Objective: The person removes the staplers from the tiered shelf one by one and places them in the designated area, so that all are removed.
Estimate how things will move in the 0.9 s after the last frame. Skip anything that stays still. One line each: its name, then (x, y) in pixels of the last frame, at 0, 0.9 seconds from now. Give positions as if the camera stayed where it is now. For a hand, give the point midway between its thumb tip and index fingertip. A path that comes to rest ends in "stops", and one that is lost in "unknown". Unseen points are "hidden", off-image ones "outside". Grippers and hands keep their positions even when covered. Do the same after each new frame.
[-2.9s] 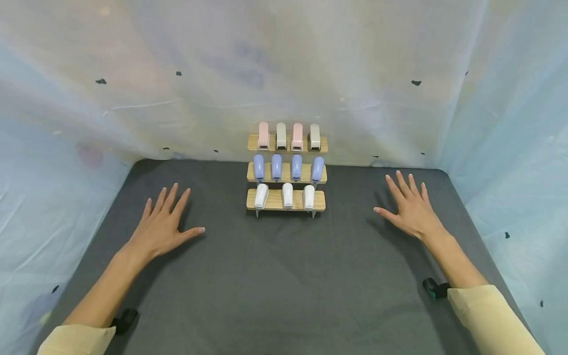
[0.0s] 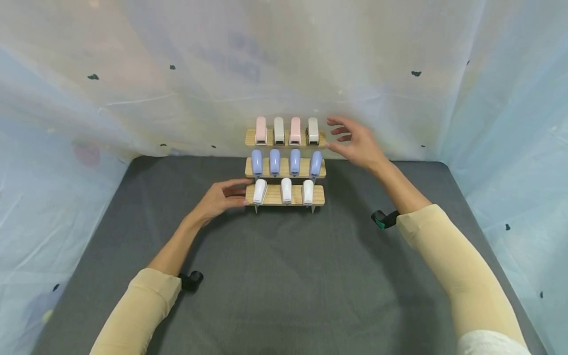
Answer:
right hand: (323, 132) (311, 127)

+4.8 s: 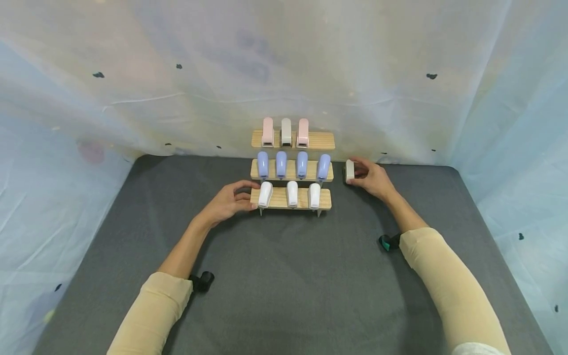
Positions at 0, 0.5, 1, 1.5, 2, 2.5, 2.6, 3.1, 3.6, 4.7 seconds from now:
right hand: (346, 169) (347, 168) (351, 159) (352, 149) (351, 141) (335, 136) (332, 136) (319, 132) (309, 131) (300, 131)

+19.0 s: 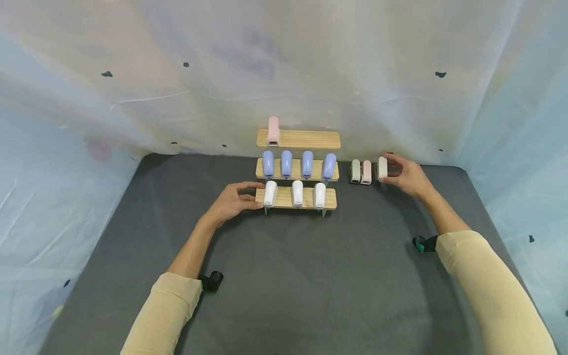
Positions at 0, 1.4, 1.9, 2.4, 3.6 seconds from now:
right hand: (379, 167) (374, 172) (375, 170) (378, 161) (337, 136)

